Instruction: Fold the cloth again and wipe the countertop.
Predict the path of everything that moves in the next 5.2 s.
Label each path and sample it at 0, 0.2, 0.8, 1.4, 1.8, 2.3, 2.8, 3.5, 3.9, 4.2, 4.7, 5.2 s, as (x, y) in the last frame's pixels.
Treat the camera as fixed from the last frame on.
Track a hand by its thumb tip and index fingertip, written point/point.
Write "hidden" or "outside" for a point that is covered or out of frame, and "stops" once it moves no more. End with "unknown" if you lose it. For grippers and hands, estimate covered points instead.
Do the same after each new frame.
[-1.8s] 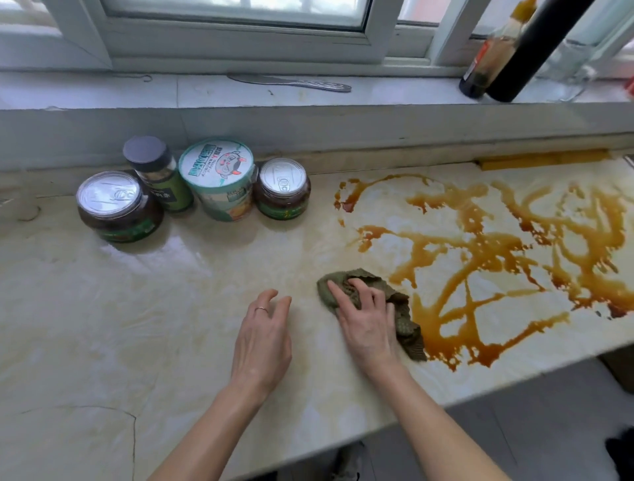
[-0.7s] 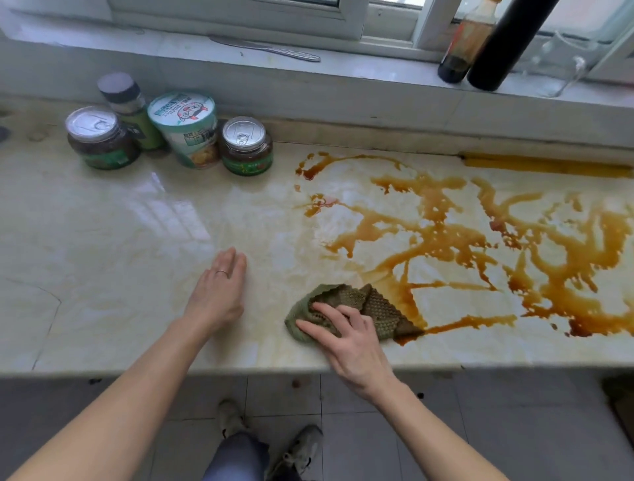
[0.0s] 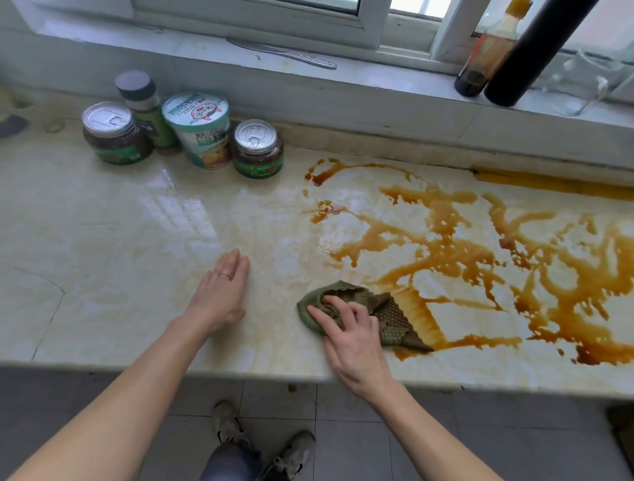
olive green cloth: (363, 315) (390, 289) (365, 273) (326, 256) (327, 230) (324, 199) (341, 194) (346, 214) (347, 251) (358, 259) (375, 290) (419, 303)
left hand: (230, 293)/(241, 250) (230, 292)/(242, 249) (230, 291)/(242, 249) (250, 261)/(254, 237) (283, 233)/(263, 190) (291, 247)/(266, 189) (289, 246)/(266, 189) (292, 248)/(266, 190) (292, 247)/(266, 190) (292, 247)/(267, 189) (312, 273)/(300, 223) (316, 297)/(317, 256)
right hand: (328, 337)/(316, 308) (356, 287)/(345, 263) (323, 270)/(324, 244) (296, 259)/(283, 234) (296, 229)/(289, 201) (302, 189)/(302, 167) (332, 172)/(339, 156) (331, 209)/(323, 181) (324, 253)/(313, 226) (326, 262)/(323, 232) (344, 314)/(332, 278) (399, 316)/(376, 289)

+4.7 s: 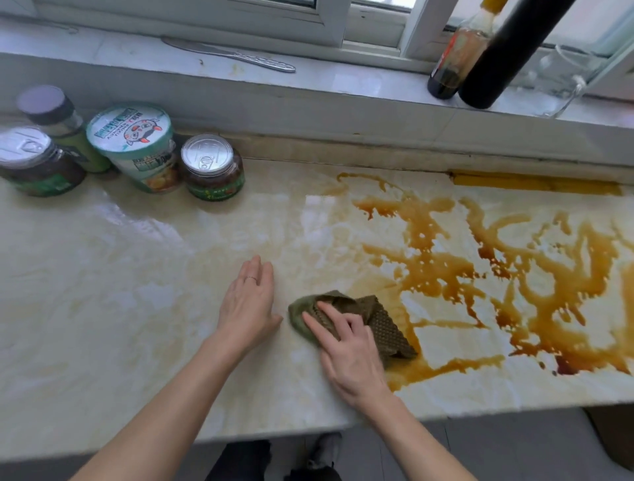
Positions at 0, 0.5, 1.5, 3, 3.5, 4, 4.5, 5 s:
olive green cloth: (353, 324) (400, 332) (415, 362) (399, 285) (396, 270) (393, 250) (374, 227) (382, 208)
left hand: (283, 310)/(267, 253) (290, 338)/(288, 289) (311, 346)/(286, 292) (292, 331)/(287, 289) (287, 321)/(291, 285) (301, 259)/(304, 240) (311, 246)/(290, 212) (313, 251)/(292, 208)
right hand: (321, 354)/(306, 314) (380, 348)/(354, 319) (391, 391)/(361, 358) (378, 281)/(361, 251) (370, 258)/(360, 230) (367, 235)/(366, 207) (350, 224)/(341, 193) (367, 192)/(370, 169)

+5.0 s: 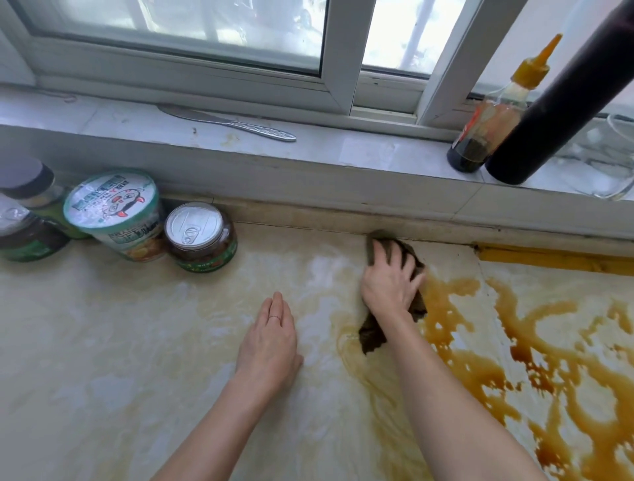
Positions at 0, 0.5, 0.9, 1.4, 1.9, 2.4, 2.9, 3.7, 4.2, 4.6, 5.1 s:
olive green cloth: (392, 288) (411, 294) (403, 350) (423, 387) (441, 428) outside outside outside (504, 465) (485, 464) (492, 462)
left hand: (304, 343)/(284, 289) (298, 343)/(285, 291) (294, 347)/(285, 292) (289, 350)/(282, 295) (327, 387)/(331, 338) (338, 416)/(347, 361) stops
right hand: (375, 268)/(380, 240) (394, 278)/(390, 251) (366, 351)/(361, 317) (394, 386)/(386, 350) (411, 425)/(400, 384) outside/(390, 461) outside outside (462, 455)/(446, 411) (470, 456)/(477, 440) (428, 455)/(420, 416)

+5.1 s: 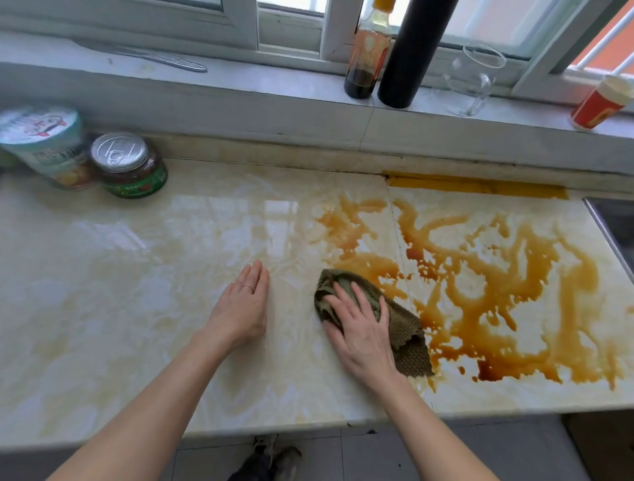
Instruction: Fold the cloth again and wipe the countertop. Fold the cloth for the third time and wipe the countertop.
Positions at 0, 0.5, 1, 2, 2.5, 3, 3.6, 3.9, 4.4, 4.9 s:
olive green cloth: (374, 321) (358, 325) (362, 324) (347, 297) (344, 297) (367, 302) (383, 280) (375, 322) (368, 319) (388, 315)
left hand: (256, 303)/(262, 262) (346, 295)/(308, 287) (317, 290)/(318, 291) (281, 317)/(283, 307) (327, 301)/(305, 280) (318, 280)/(327, 284) (354, 261)/(351, 254) (337, 305)/(352, 312) (322, 277)/(331, 265) (282, 273)/(286, 256)
right hand: (325, 321)/(324, 299) (363, 311)/(383, 295) (398, 294)/(401, 294) (413, 303)/(419, 271) (390, 307)/(404, 302) (418, 295)/(413, 290) (421, 277)/(424, 273) (423, 336)/(412, 334) (351, 327)/(365, 320) (375, 309)/(380, 274)

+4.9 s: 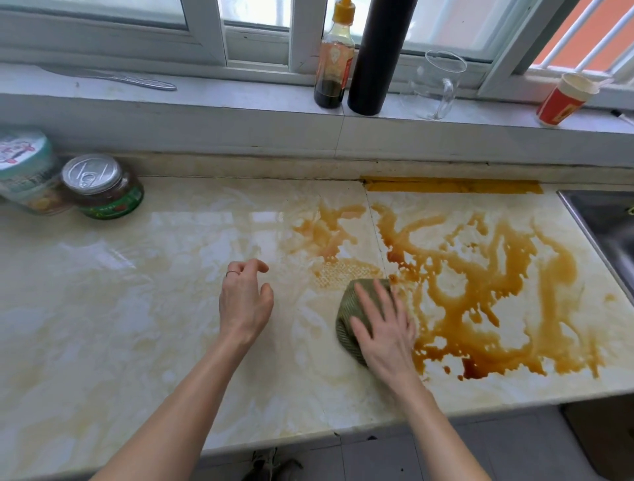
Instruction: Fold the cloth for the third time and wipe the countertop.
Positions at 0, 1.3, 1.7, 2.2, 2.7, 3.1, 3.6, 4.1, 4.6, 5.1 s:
olive green cloth: (369, 319) (348, 266) (321, 256) (317, 235) (307, 207) (301, 205) (311, 241) (342, 279) (376, 306) (391, 323)
left hand: (262, 284)/(264, 268) (256, 273)/(249, 245) (269, 280)/(239, 235) (270, 279)/(240, 233) (271, 280)/(241, 234) (271, 280)/(242, 234) (271, 279)/(242, 233) (271, 279)/(241, 234) (277, 295)/(258, 255) (295, 326)/(286, 288)
right hand: (355, 315)/(359, 279) (328, 273)/(323, 248) (305, 266)/(294, 241) (300, 244)/(291, 221) (289, 209)/(287, 191) (281, 208)/(278, 190) (295, 256)/(285, 234) (327, 295)/(313, 268) (356, 319)/(345, 290) (373, 331)/(358, 300)

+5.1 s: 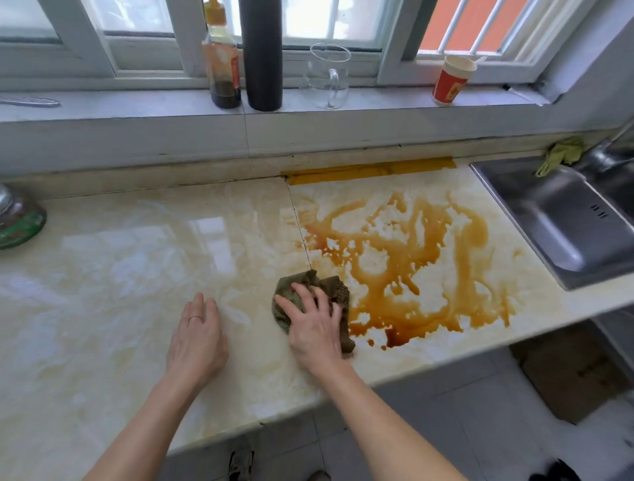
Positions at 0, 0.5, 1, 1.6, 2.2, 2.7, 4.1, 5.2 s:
olive green cloth: (313, 307) (314, 319) (310, 325) (332, 310) (331, 323) (321, 356) (324, 356) (339, 322)
left hand: (214, 326)/(204, 290) (224, 347)/(209, 299) (223, 348)/(207, 300) (220, 344)/(208, 300) (219, 352)/(208, 300) (214, 353)/(207, 300) (209, 351)/(208, 301) (201, 350)/(210, 300)
right hand: (296, 318)/(279, 290) (296, 339)/(271, 311) (297, 354)/(268, 326) (316, 321)/(294, 300) (322, 341)/(293, 322) (304, 382)/(281, 373) (304, 390)/(285, 371) (326, 336)/(300, 322)

